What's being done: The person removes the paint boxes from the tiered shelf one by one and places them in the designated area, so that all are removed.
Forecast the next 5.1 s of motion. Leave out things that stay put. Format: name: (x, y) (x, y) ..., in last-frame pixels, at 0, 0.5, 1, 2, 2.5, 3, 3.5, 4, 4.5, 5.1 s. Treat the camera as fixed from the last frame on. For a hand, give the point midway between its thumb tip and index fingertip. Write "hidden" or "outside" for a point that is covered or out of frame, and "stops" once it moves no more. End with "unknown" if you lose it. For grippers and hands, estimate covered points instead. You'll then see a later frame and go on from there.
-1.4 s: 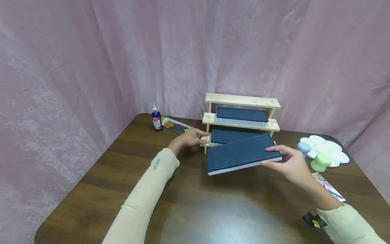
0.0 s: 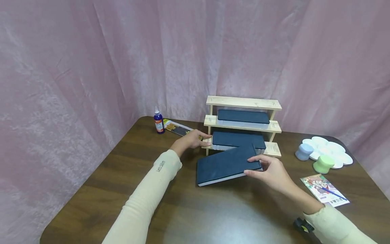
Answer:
wide dark blue paint box: (229, 165) (224, 166) (222, 168) (220, 169) (218, 170) stops
right hand: (244, 166) (244, 167) (243, 169) (240, 170) (238, 172) (237, 173) (237, 173) (241, 170) (247, 159) (250, 143)

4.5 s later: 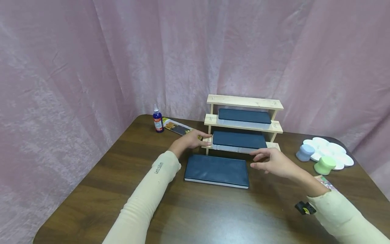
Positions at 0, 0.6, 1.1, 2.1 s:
right hand: (248, 160) (252, 143) (256, 133) (256, 122)

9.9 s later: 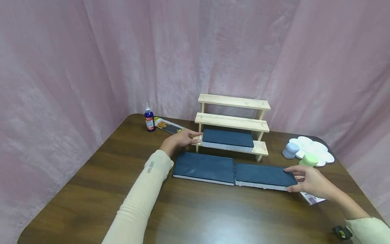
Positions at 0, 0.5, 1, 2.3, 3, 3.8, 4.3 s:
narrow dark blue paint box: (227, 140) (227, 140) (227, 140) (232, 143) (228, 162) (217, 191) (216, 198)
right hand: (282, 179) (264, 156) (242, 143) (248, 145) (247, 162) (235, 189) (233, 195)

